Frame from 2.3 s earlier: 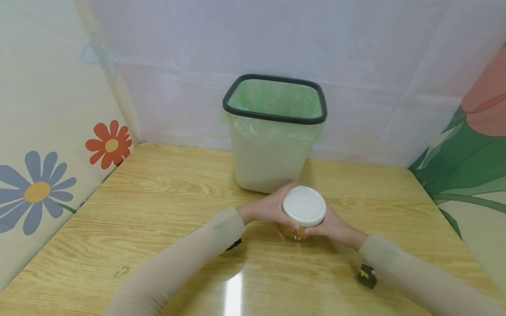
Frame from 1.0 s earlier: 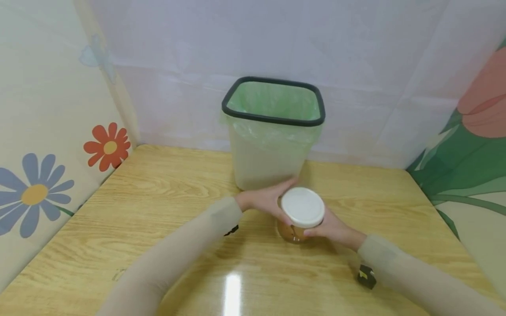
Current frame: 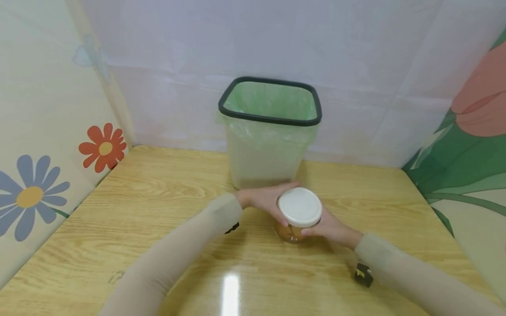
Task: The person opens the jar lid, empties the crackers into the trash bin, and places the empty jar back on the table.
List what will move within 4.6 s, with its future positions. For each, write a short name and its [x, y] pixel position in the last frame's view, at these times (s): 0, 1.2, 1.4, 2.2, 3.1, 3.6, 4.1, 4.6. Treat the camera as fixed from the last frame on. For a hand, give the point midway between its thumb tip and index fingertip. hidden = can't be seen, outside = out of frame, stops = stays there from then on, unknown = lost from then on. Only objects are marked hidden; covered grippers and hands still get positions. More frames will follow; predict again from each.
white round jar lid: [300, 207] [300, 207] [300, 207] [300, 201] [276, 198] [270, 200] [261, 201] [254, 200]
left hand: [284, 202] [288, 208] [288, 208] [287, 202] [262, 198] [257, 199] [249, 200] [240, 199]

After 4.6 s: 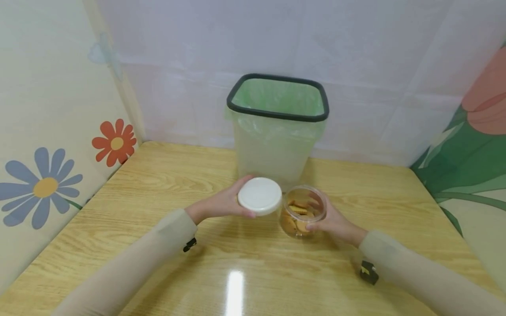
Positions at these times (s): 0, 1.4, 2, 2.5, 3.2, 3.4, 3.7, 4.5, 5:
white round jar lid: [260, 196] [247, 197] [243, 203] [242, 208] [239, 216] stops
clear plastic jar of crackers: [303, 212] [303, 212] [304, 212] [304, 212] [305, 213] [305, 213] [307, 212] [317, 208] [320, 206]
left hand: [247, 194] [234, 195] [232, 203] [230, 207] [227, 214] [227, 216] [224, 216] [206, 164] [202, 156]
right hand: [299, 206] [297, 207] [299, 205] [299, 206] [299, 207] [300, 206] [301, 205] [313, 198] [315, 194]

